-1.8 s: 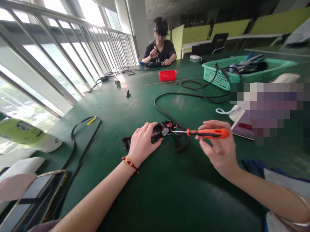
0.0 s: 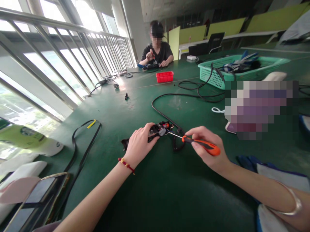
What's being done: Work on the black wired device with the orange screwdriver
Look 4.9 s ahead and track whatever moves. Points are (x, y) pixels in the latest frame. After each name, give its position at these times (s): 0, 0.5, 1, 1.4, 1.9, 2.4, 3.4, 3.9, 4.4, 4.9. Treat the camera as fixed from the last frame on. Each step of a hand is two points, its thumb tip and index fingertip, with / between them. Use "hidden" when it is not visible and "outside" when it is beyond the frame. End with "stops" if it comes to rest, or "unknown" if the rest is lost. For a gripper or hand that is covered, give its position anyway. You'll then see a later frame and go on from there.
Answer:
orange and black screwdriver: (198, 143) (178, 165) (179, 162) (179, 158) (192, 131) (187, 134) (187, 134) (187, 134) (186, 134) (182, 140)
black wired device: (151, 134) (126, 134) (85, 143) (89, 142) (143, 133) (152, 127) (155, 128) (155, 127) (155, 128) (147, 132)
left hand: (157, 137)/(154, 127) (137, 137)/(129, 135) (94, 143)/(83, 140) (95, 142)/(87, 140) (148, 137)/(148, 129) (135, 121)/(139, 116) (105, 138)/(109, 138) (109, 139)/(112, 140) (131, 151)/(133, 152) (146, 143)/(147, 143)
right hand: (191, 144)/(187, 138) (178, 176)/(169, 168) (178, 171)/(169, 166) (178, 168)/(169, 162) (188, 138)/(184, 126) (184, 142)/(178, 130) (184, 142)/(178, 131) (184, 142)/(179, 132) (184, 142)/(179, 131) (177, 149)/(171, 137)

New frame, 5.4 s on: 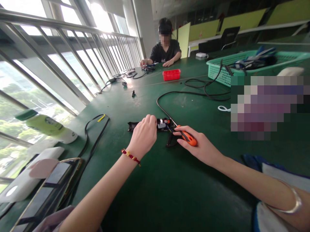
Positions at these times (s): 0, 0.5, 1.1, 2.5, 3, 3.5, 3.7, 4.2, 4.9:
orange and black screwdriver: (184, 134) (183, 134) (184, 134) (189, 129) (192, 129) (192, 128) (193, 129) (190, 136) (189, 135)
left hand: (156, 123)/(156, 126) (158, 125)/(157, 127) (157, 124)/(152, 126) (165, 125)/(167, 124) (163, 125)/(165, 125) (164, 126)/(165, 126) (164, 128)/(166, 128) (162, 129)/(156, 116) (163, 129)/(155, 122)
right hand: (179, 142)/(175, 132) (178, 141)/(174, 132) (178, 142)/(175, 132) (183, 134)/(179, 128) (185, 131)/(182, 127) (187, 130)/(182, 127) (189, 130)/(184, 127) (187, 142)/(184, 136) (187, 140)/(183, 135)

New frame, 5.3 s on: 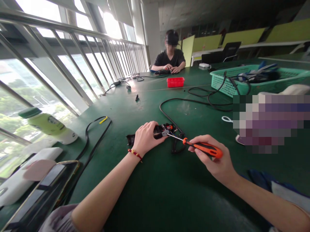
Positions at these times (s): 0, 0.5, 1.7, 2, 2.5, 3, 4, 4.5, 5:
orange and black screwdriver: (197, 146) (196, 147) (198, 145) (197, 146) (197, 143) (196, 143) (201, 144) (200, 140) (202, 139)
right hand: (194, 150)/(191, 145) (199, 148)/(191, 147) (198, 146)/(201, 140) (197, 147)/(200, 141) (198, 148)/(202, 138) (197, 150)/(194, 141) (202, 142)/(195, 147) (202, 139)/(196, 138) (204, 139)/(205, 133)

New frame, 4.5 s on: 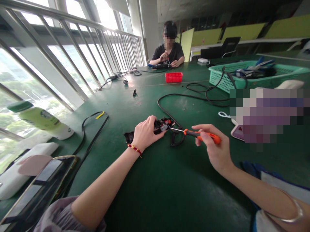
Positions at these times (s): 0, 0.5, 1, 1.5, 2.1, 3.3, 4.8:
right hand: (199, 133)/(193, 132) (201, 133)/(202, 127) (198, 133)/(201, 125) (198, 132)/(196, 130) (196, 135)/(202, 123) (195, 136)/(202, 123) (192, 136)/(193, 129)

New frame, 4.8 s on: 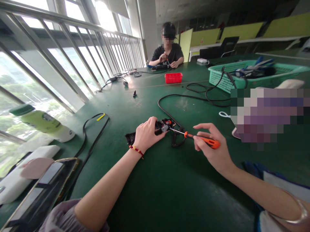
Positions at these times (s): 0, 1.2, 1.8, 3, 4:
orange and black screwdriver: (196, 138) (187, 152) (186, 155) (194, 139) (193, 140)
right hand: (194, 137)/(195, 130) (181, 162)/(177, 150) (182, 165)/(175, 158) (194, 140)/(195, 130) (191, 141)/(192, 131)

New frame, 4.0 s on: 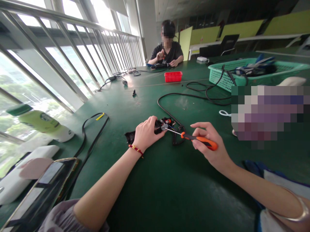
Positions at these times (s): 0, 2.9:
black wired device: (155, 129) (150, 134)
right hand: (191, 140)/(192, 130) (186, 145)/(185, 140)

